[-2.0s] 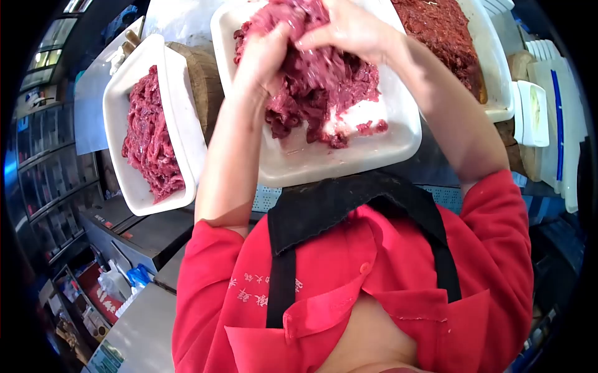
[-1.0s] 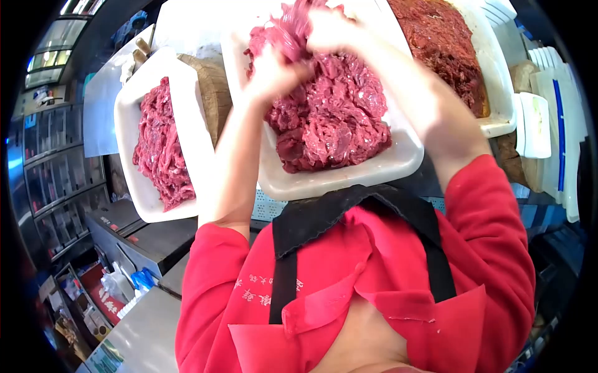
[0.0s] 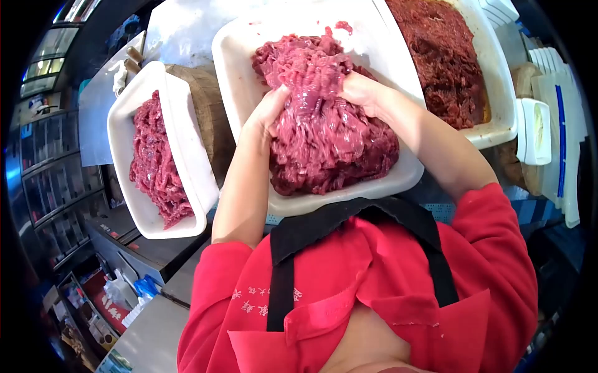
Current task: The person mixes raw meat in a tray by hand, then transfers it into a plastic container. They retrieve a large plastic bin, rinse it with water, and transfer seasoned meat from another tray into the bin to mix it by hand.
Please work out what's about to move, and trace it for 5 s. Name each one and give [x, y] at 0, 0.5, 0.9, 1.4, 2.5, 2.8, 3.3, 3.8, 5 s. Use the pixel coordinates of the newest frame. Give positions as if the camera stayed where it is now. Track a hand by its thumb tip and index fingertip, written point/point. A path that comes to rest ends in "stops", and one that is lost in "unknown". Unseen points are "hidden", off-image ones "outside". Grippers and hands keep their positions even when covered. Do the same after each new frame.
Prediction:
pile of pink raw meat slices: [320, 114] [322, 118] [318, 107] [308, 87] [312, 95] [315, 98] [319, 100] [326, 103] [320, 116]
left hand: [296, 78]/[306, 78] [269, 64]/[271, 48] [310, 147]/[276, 121] [283, 55]/[280, 37] [309, 115]/[302, 96] [309, 141]/[296, 126] [315, 104]/[309, 84] [298, 49]/[282, 22] [288, 109]/[286, 76]
right hand: [316, 84]/[309, 79] [319, 30]/[306, 20] [354, 149]/[367, 94] [304, 48]/[296, 31] [332, 88]/[320, 65] [364, 123]/[357, 105] [329, 107]/[309, 81] [305, 62]/[301, 25] [349, 113]/[330, 98]

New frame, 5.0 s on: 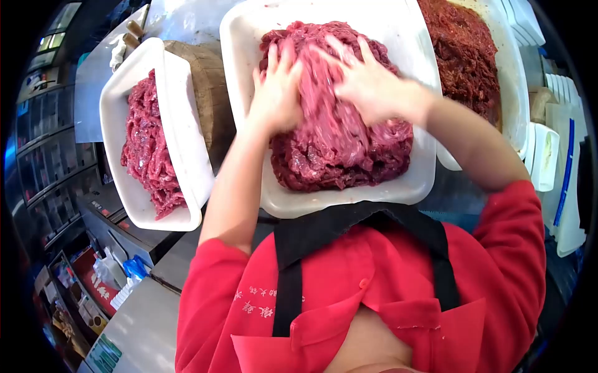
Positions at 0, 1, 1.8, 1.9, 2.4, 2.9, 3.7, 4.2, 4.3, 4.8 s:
pile of pink raw meat slices: [332, 112] [358, 132] [327, 103] [334, 113] [332, 96] [351, 97] [370, 136] [340, 105] [341, 103] [462, 201]
left hand: [297, 100]/[299, 64] [320, 48]/[319, 27] [317, 51]/[321, 41] [305, 42]/[308, 27] [309, 108]/[312, 111] [322, 105]/[318, 70] [323, 108]/[315, 86] [311, 111]/[305, 94] [322, 112]/[313, 92] [493, 208]/[500, 194]
right hand: [364, 112]/[345, 93] [370, 29]/outside [335, 74]/[328, 63] [352, 59]/[346, 47] [354, 109]/[336, 115] [358, 110]/[361, 74] [363, 173]/[364, 157] [333, 146]/[345, 103] [343, 167]/[350, 127] [568, 261]/[564, 259]

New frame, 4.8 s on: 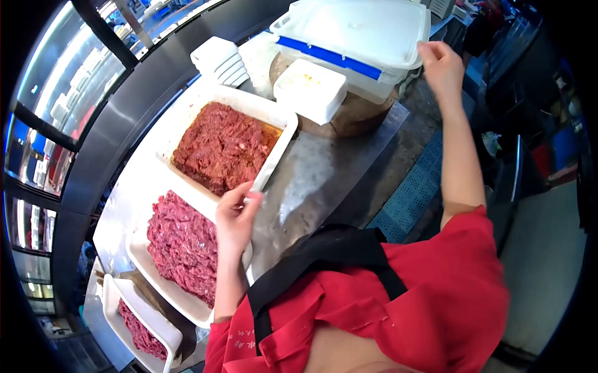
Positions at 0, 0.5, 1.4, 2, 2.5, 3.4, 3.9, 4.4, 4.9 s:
translucent plastic lids: [360, 30] [360, 23] [474, 64] [478, 82] [417, 61] [418, 49] stops
nested clear plastic bins with blue handles: [346, 63] [346, 63] [349, 47] [348, 41] [350, 30] [356, 38] [368, 32] [370, 33] [359, 39]
left hand: [256, 199]/[250, 187] [307, 166]/[297, 154] [325, 38]/[320, 49] [311, 13]/[308, 17] [308, 5]/[305, 13] [333, 25]/[325, 34] [389, 54]/[390, 48] [382, 31]/[380, 27] [371, 25]/[365, 22]
right hand: [414, 45]/[419, 52] [419, 13]/[422, 28] [527, 102]/[523, 101] [518, 121]/[515, 122] [424, 74]/[420, 77] [405, 53]/[404, 59] [400, 56]/[403, 59] [397, 39]/[399, 45] [390, 38]/[397, 41]

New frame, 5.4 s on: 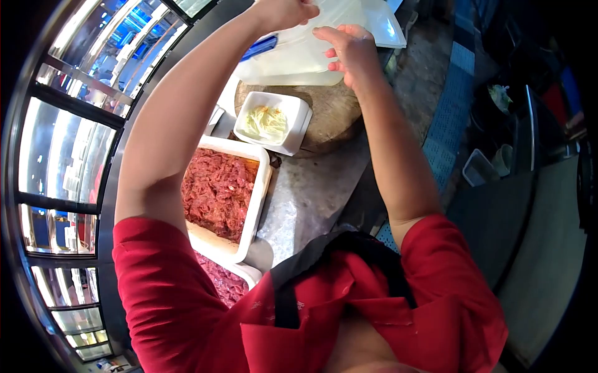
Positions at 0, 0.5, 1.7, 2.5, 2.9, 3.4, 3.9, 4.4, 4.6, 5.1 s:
nested clear plastic bins with blue handles: [294, 45] [303, 49] [294, 41] [275, 46] [283, 49] [299, 43] [315, 45] [304, 18] [320, 8] [390, 24]
left hand: [307, 9]/[299, 12] [323, 23]/[316, 25] [242, 75]/[245, 75] [241, 46]/[237, 52] [246, 37]/[244, 43] [248, 38]/[250, 46] [251, 45]/[252, 52] outside/[258, 0] outside outside
right hand: [319, 30]/[331, 34] [326, 46]/[337, 52] [289, 81]/[282, 53] [271, 44]/[273, 37] [273, 33]/[275, 25] [307, 37]/[308, 27] [365, 86]/[358, 74] [377, 58]/[376, 25] outside outside

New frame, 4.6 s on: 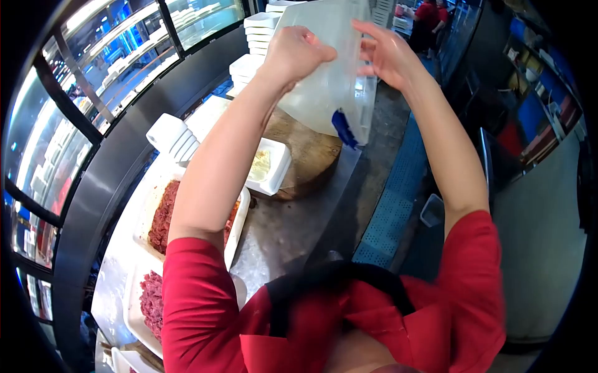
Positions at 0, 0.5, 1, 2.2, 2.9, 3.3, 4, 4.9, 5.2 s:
nested clear plastic bins with blue handles: [327, 70] [372, 88] [365, 84] [379, 115] [411, 94] [417, 74] [380, 74] [371, 96] [370, 92]
left hand: [330, 55]/[316, 54] [381, 67]/[359, 66] [348, 52]/[329, 50] [367, 145]/[366, 132] [381, 124]/[379, 114] [363, 122]/[365, 111] [346, 52]/[342, 24] [381, 57]/[386, 23] [387, 54]/[388, 23]
right hand: [355, 38]/[345, 37] [392, 48]/[390, 49] [339, 75]/[355, 59] [415, 102]/[408, 99] [409, 107]/[421, 101] [405, 101]/[417, 89] [392, 126]/[394, 114] [403, 26]/[397, 36] [391, 21]/[394, 38]

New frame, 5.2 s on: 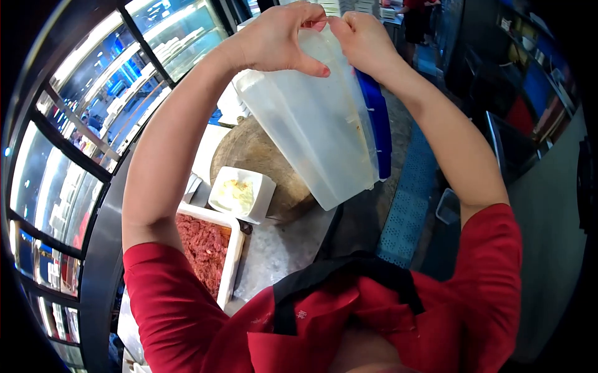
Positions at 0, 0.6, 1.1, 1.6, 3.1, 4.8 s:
nested clear plastic bins with blue handles: [318, 117] [312, 120] [321, 112] [334, 115] [349, 118] hidden
left hand: [321, 69]/[317, 29] [321, 80]/[328, 39] [310, 46]/[305, 42] [322, 57]/[320, 43] [302, 43]/[335, 38] unknown
right hand: [330, 23]/[342, 41] [345, 23]/[352, 37] [372, 46]/[382, 63] [378, 36]/[389, 52] [346, 31]/[354, 33] unknown

